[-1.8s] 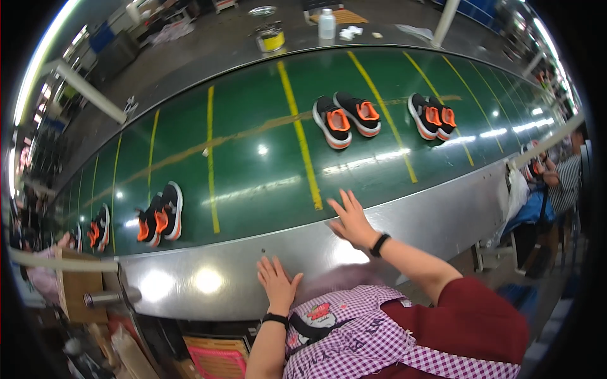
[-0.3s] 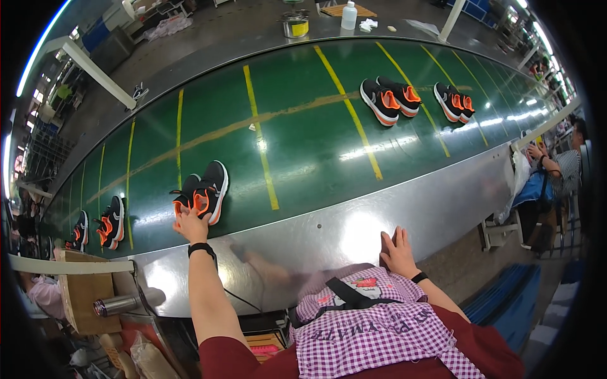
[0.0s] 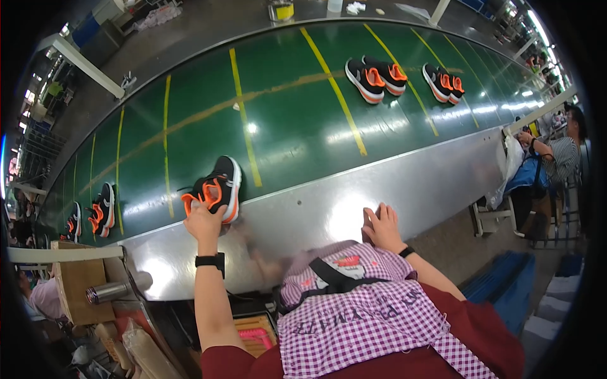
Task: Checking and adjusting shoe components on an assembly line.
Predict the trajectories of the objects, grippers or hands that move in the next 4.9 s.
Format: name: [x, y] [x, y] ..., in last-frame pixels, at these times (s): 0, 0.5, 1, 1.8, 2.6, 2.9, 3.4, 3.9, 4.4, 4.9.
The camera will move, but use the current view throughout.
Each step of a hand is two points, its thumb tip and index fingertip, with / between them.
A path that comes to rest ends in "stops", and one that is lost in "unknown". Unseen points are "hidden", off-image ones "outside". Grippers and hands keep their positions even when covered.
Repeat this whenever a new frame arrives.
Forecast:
black and orange sneaker: [224, 189] [295, 218] [296, 215] [324, 217] stops
black and orange sneaker: [197, 197] [250, 240] stops
left hand: [225, 209]/[209, 208] [295, 253]/[285, 247] [301, 240]/[293, 241] [312, 232]/[312, 241] [315, 231]/[310, 239] [315, 231]/[312, 239] stops
right hand: [367, 230]/[367, 209] [357, 223]/[353, 215] [313, 219]/[315, 221] [315, 209]/[321, 218] [318, 211]/[323, 222] [316, 219]/[316, 218] [320, 219]/[321, 216] [330, 229]/[332, 227] [329, 211]/[330, 213] [325, 215]/[332, 224]

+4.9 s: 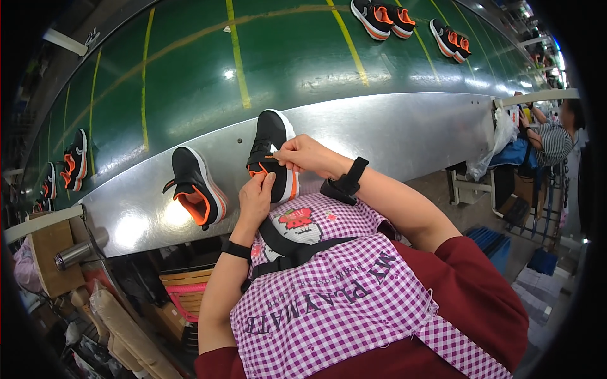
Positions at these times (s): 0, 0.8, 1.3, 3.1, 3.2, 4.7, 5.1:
black and orange sneaker: [272, 154] [275, 155] [277, 154] [187, 308] [185, 308] [173, 311] [168, 317]
small thread snips: hidden hidden hidden hidden hidden [121, 224] [166, 325]
left hand: [272, 173]/[268, 183] [277, 174]/[273, 181] [284, 174]/[280, 176] [172, 329]/[173, 310] [172, 328]/[172, 308] [168, 328]/[162, 314] [165, 335]/[157, 321]
right hand: [276, 156]/[284, 166] [279, 166]/[285, 175] [283, 160]/[291, 173] [163, 293]/[170, 296] [162, 294]/[170, 297] [123, 225]/[124, 230] [171, 330]/[165, 318]

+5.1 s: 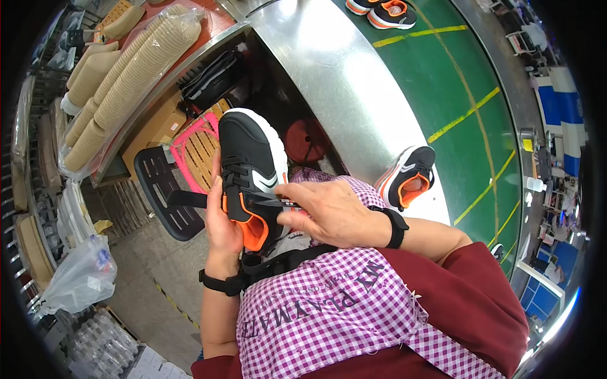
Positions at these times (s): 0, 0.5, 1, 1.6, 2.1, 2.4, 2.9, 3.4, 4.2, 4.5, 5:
black and orange sneaker: [252, 178] [251, 176] [257, 173] [257, 174] [256, 174] [256, 174] [255, 174] [253, 171] [264, 165] [268, 165] [277, 166]
small thread snips: [276, 202] [276, 202] [291, 188] [282, 197] [280, 198] [291, 190] [292, 184] [261, 193] hidden hidden hidden
right hand: [282, 220]/[284, 195] [281, 218]/[297, 202] [282, 200]/[295, 197] [288, 211]/[302, 205] [284, 211]/[302, 205] [287, 200]/[294, 199] [278, 198]/[271, 175] [278, 193]/[270, 180] [258, 67]/[255, 64] [278, 163]/[280, 160] [296, 168]/[297, 169]

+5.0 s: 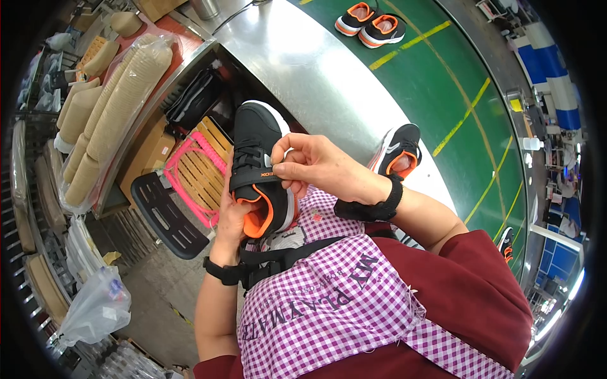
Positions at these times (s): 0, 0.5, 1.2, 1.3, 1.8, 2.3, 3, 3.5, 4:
black and orange sneaker: [261, 171] [260, 171] [262, 200] [264, 205] [309, 201] [375, 202] [448, 234] stops
black and orange sneaker: [397, 153] [397, 153] [397, 153] [397, 153] [397, 153] [397, 153] [412, 170] [427, 185] [424, 184]
left hand: [254, 207]/[236, 158] [253, 204]/[248, 169] [247, 201]/[255, 193] [252, 206]/[261, 199] [305, 215]/[293, 179] [370, 230]/[383, 190] [387, 194]/[399, 182] [414, 183]/[416, 170] [412, 180]/[417, 175]
right hand: [275, 168]/[278, 169] [270, 180]/[275, 180] [267, 190]/[269, 165] [271, 203]/[272, 189] [324, 225]/[337, 198] [382, 237]/[384, 234] [448, 242]/[454, 235] [418, 191]/[428, 178] [422, 194]/[421, 183]

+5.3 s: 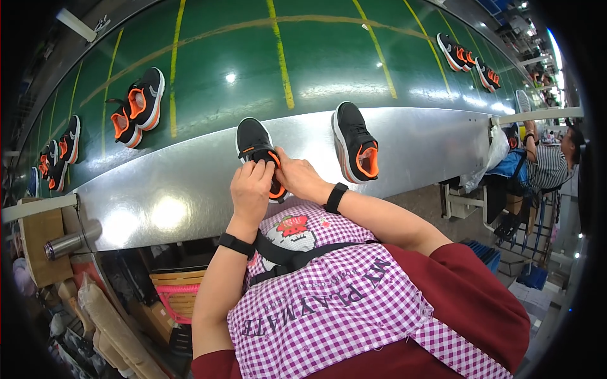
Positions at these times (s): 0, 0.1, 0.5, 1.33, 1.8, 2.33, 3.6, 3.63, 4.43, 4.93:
black and orange sneaker: [356, 143] [356, 143] [356, 143] [356, 143] [356, 143] [356, 143] [356, 143] [356, 143] [363, 40] [350, 34]
black and orange sneaker: [259, 156] [259, 158] [260, 157] [295, 178] [293, 182] [282, 183] [246, 165] [247, 164] [330, 35] [312, 15]
left hand: [267, 175]/[271, 164] [267, 177]/[271, 166] [265, 181]/[225, 155] [285, 181]/[284, 210] [280, 205]/[280, 225] [276, 208]/[268, 223] [249, 181]/[230, 166] [253, 180]/[234, 163] [233, 214]/[229, 206] [159, 152]/[140, 136]
right hand: [279, 173]/[281, 154] [279, 173]/[280, 155] [282, 175]/[282, 149] [256, 106]/[258, 113] [260, 110]/[255, 120] [257, 115]/[251, 122] [357, 153]/[352, 141] [352, 163]/[348, 147] [333, 75]/[340, 57] [317, 186]/[321, 162]

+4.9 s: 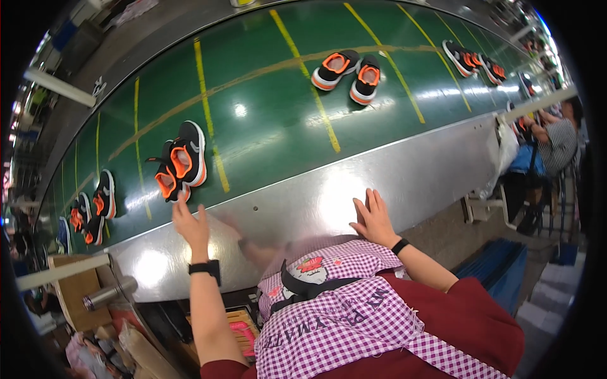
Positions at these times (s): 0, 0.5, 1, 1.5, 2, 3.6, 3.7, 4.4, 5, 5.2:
black and orange sneaker: [189, 153] [193, 151] [213, 189] [226, 215] [259, 226] [271, 225] [272, 224] [274, 232] [266, 240] [265, 240]
black and orange sneaker: [170, 180] [169, 165] [185, 208] [192, 237] [198, 243] stops
left hand: [202, 207]/[181, 192] [195, 180]/[184, 164] [215, 227]/[207, 217] [227, 247]/[210, 232] [278, 245]/[267, 242] [281, 246]/[283, 231] [282, 247]/[284, 231] [280, 247]/[284, 232] [255, 256]/[258, 244] [258, 252]/[260, 242]
right hand: [353, 221]/[355, 200] [341, 236]/[350, 208] [341, 236]/[349, 207] [347, 228]/[340, 208] [307, 228]/[303, 209] [294, 247]/[287, 214] [294, 248]/[288, 215] [277, 207]/[292, 223] [245, 219]/[272, 238] [231, 235]/[257, 241]

